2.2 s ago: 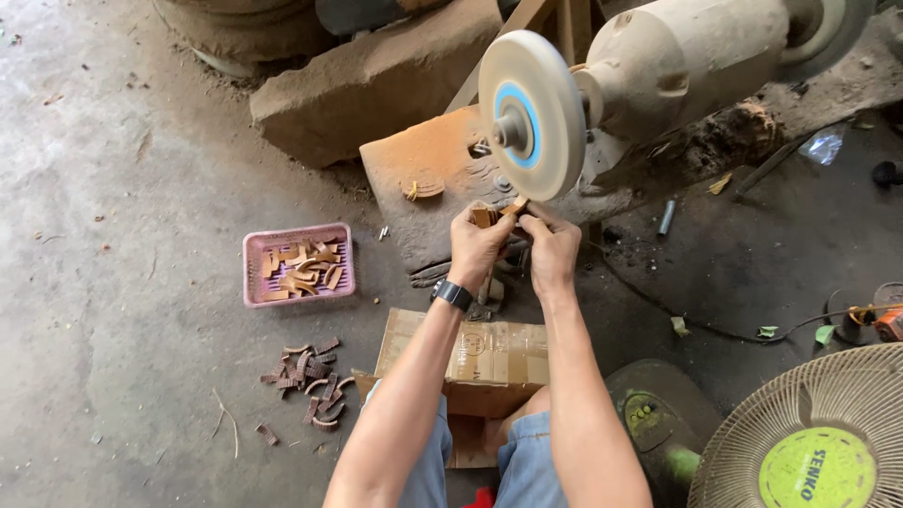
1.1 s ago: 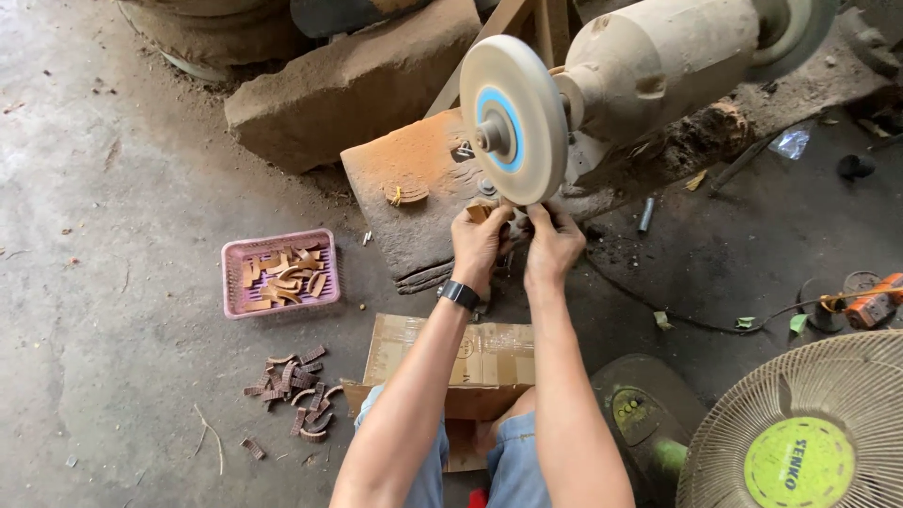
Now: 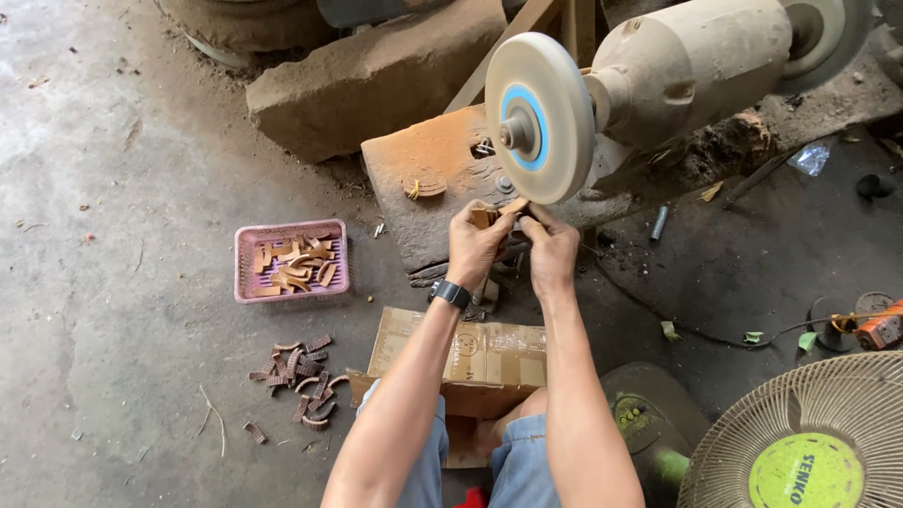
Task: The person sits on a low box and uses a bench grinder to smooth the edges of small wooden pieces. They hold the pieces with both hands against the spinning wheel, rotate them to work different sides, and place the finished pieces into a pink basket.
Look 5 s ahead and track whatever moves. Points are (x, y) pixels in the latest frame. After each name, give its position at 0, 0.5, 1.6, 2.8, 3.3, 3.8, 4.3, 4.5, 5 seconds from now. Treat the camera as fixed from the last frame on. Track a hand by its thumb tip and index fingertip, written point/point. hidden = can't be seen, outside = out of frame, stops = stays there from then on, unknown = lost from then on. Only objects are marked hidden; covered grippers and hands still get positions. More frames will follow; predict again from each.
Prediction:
small curved wooden piece: (514, 206) (523, 209) (558, 236) hidden hidden hidden hidden hidden hidden
small curved wooden piece: hidden hidden (503, 225) (528, 208) stops
bunch of curved wooden pieces: (481, 217) (488, 219) (489, 224) (510, 222) (513, 223) (515, 225) stops
left hand: (511, 214)/(500, 219) (519, 218)/(508, 220) (508, 234)/(516, 219) (533, 227)/(529, 218) (521, 224)/(523, 215) stops
right hand: (524, 223)/(523, 202) (533, 222)/(534, 200) (528, 231)/(528, 227) (537, 210)/(541, 230) (531, 205)/(531, 211) (529, 207)/(531, 206) (533, 208)/(531, 213) stops

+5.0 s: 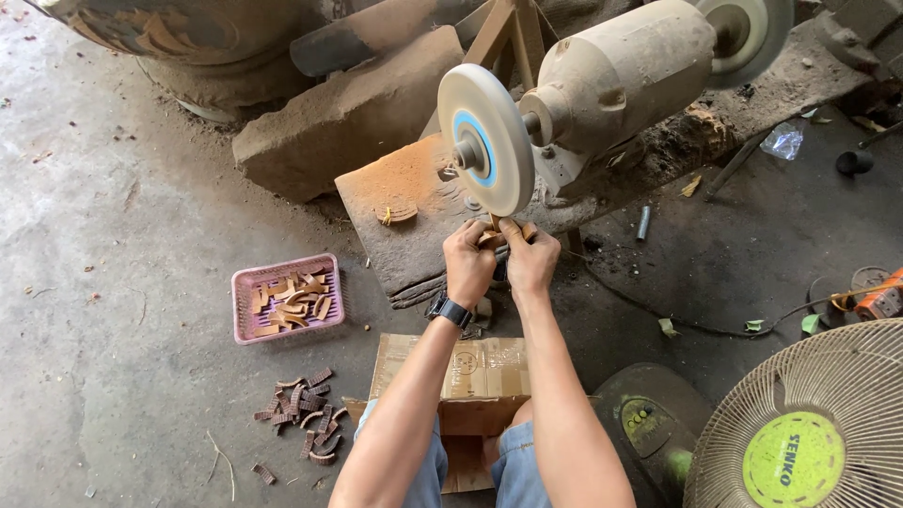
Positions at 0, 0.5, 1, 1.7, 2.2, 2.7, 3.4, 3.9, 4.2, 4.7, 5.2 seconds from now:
small curved wooden piece: (495, 222) (500, 223) (498, 224) (491, 240) (495, 223) (505, 225) (494, 228) (494, 225) (495, 218) (485, 228) (490, 229)
bunch of curved wooden pieces: (488, 238) (492, 238) (490, 240) (479, 255) (457, 242) (473, 232) (471, 240) (466, 241) (470, 228) (463, 236) (464, 239)
stack of smoothed wooden pieces: (528, 231) (531, 231) (529, 231) (513, 246) (531, 236) (547, 232) (532, 233) (521, 228) (529, 224) (523, 231) (512, 235)
left hand: (492, 240)/(494, 232) (494, 240)/(499, 230) (496, 239)/(496, 231) (483, 257)/(478, 249) (481, 236)/(479, 233) (496, 225)/(498, 223) (493, 235)/(489, 238) (491, 235)/(483, 234) (497, 221)/(491, 223) (485, 234)/(480, 235) (486, 238)/(480, 219)
right hand: (504, 219)/(502, 222) (507, 218)/(505, 222) (505, 218)/(505, 220) (487, 242)/(486, 243) (504, 226)/(505, 220) (521, 218)/(521, 218) (511, 232)/(506, 228) (506, 233)/(501, 217) (510, 222)/(506, 211) (504, 228)/(498, 221) (495, 238)/(493, 228)

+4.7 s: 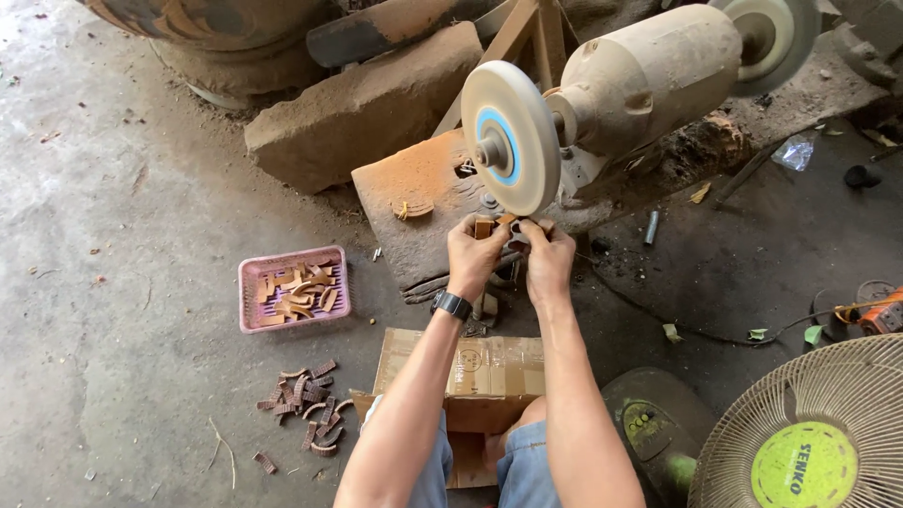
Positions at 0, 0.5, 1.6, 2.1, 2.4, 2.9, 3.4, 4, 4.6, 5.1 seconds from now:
small curved wooden piece: hidden hidden hidden hidden hidden hidden hidden (502, 245) (520, 224) (519, 209)
left hand: (506, 226)/(500, 227) (507, 230)/(501, 210) (493, 220)/(487, 213) (509, 217)/(500, 221) (516, 212)/(509, 216) (516, 218)/(508, 221) (511, 232)/(497, 236) (498, 224)/(505, 222) (523, 236)/(517, 228) (517, 223)/(513, 217)

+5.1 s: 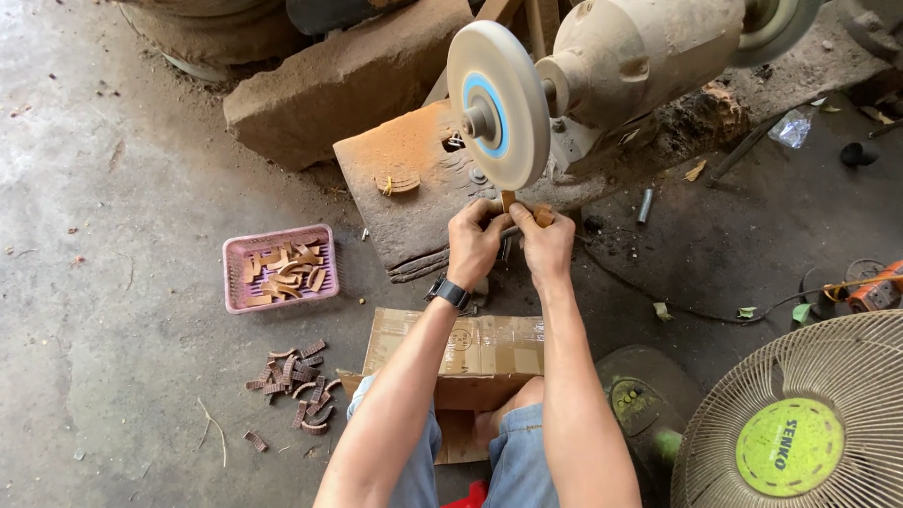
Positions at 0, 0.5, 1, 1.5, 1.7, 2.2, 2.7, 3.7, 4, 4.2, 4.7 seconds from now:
small curved wooden piece: (508, 202) (501, 201) (500, 201) (498, 201) (499, 201) (502, 203) (508, 207) (508, 206) (506, 206) (492, 212) (520, 209)
stack of smoothed wooden pieces: (543, 214) (535, 216) (533, 215) (533, 215) (534, 215) (538, 217) (543, 218) (545, 217) (541, 219) (522, 222) (559, 217)
left hand: (507, 216)/(502, 209) (501, 216)/(494, 213) (500, 216)/(494, 212) (500, 215)/(495, 209) (501, 216)/(495, 211) (504, 216)/(500, 212) (508, 217)/(506, 211) (512, 216)/(507, 210) (507, 219)/(502, 214) (491, 228)/(485, 222) (516, 229)/(502, 222)
right hand: (515, 206)/(516, 203) (508, 203)/(509, 198) (506, 204)/(508, 195) (506, 202)/(507, 195) (507, 203)/(508, 196) (511, 203)/(511, 197) (517, 202)/(516, 198) (519, 201)/(519, 202) (513, 205)/(514, 198) (495, 214)/(496, 212) (525, 206)/(529, 205)

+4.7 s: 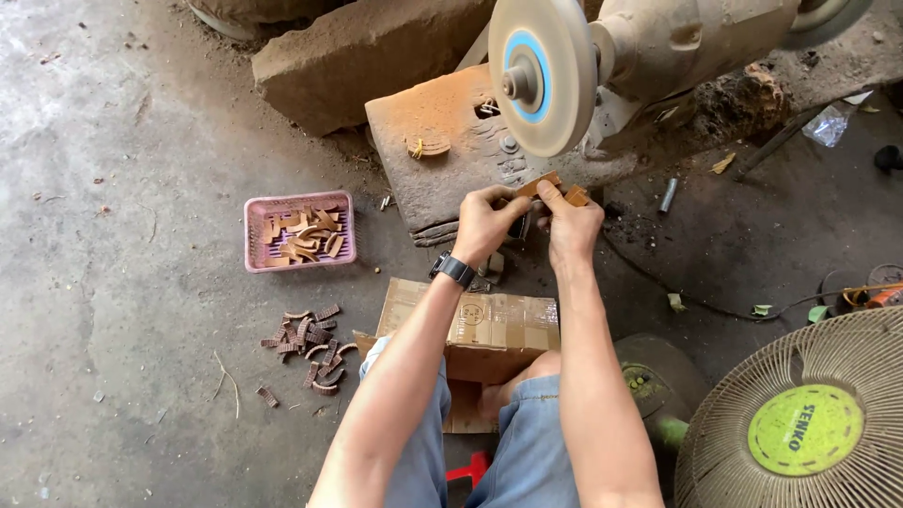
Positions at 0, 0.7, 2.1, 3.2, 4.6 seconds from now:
small curved wooden piece: (536, 186) (546, 178) (537, 178) (523, 182) (517, 175)
stack of smoothed wooden pieces: (576, 196) (586, 190) (570, 188) (552, 192) (562, 187)
left hand: (530, 205)/(517, 198) (535, 173)/(538, 176) (531, 178)/(526, 181) (520, 203)/(501, 187) (510, 183)/(502, 177)
right hand: (542, 183)/(546, 182) (560, 162)/(560, 161) (543, 182)/(541, 177) (526, 190)/(527, 181) (534, 179)/(533, 173)

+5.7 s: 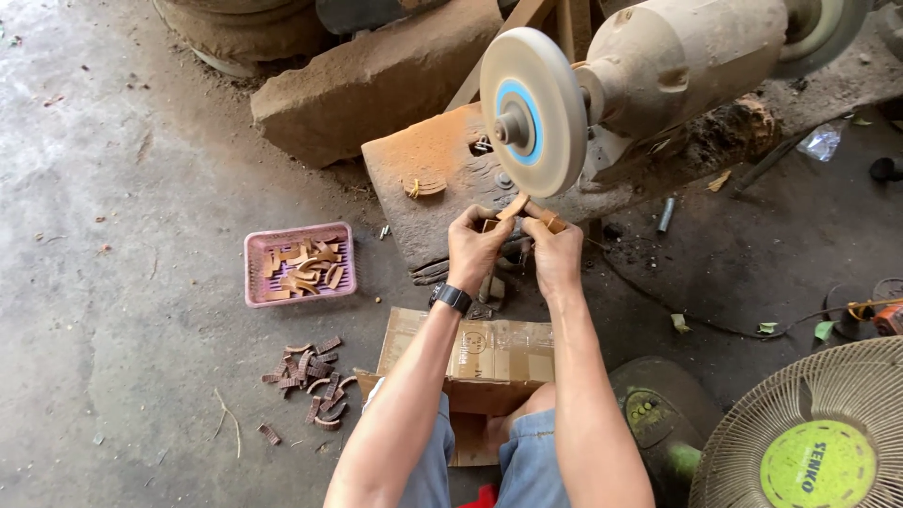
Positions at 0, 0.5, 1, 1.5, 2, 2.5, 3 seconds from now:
small curved wooden piece: hidden hidden (496, 225) (522, 223) (533, 211) (523, 207) (519, 208)
stack of smoothed wooden pieces: (552, 222) (553, 223) (570, 225) (578, 224) (567, 223) (556, 225) (554, 223)
left hand: (511, 217)/(501, 221) (514, 218)/(502, 221) (506, 213)/(512, 230) (519, 225)/(528, 236) (535, 226)/(529, 218) (521, 225)/(518, 220) (520, 225)/(516, 221)
right hand: (525, 221)/(521, 203) (526, 220)/(524, 204) (539, 222)/(539, 220) (550, 217)/(547, 218) (539, 211)/(538, 208) (528, 210)/(528, 202) (524, 209)/(526, 202)

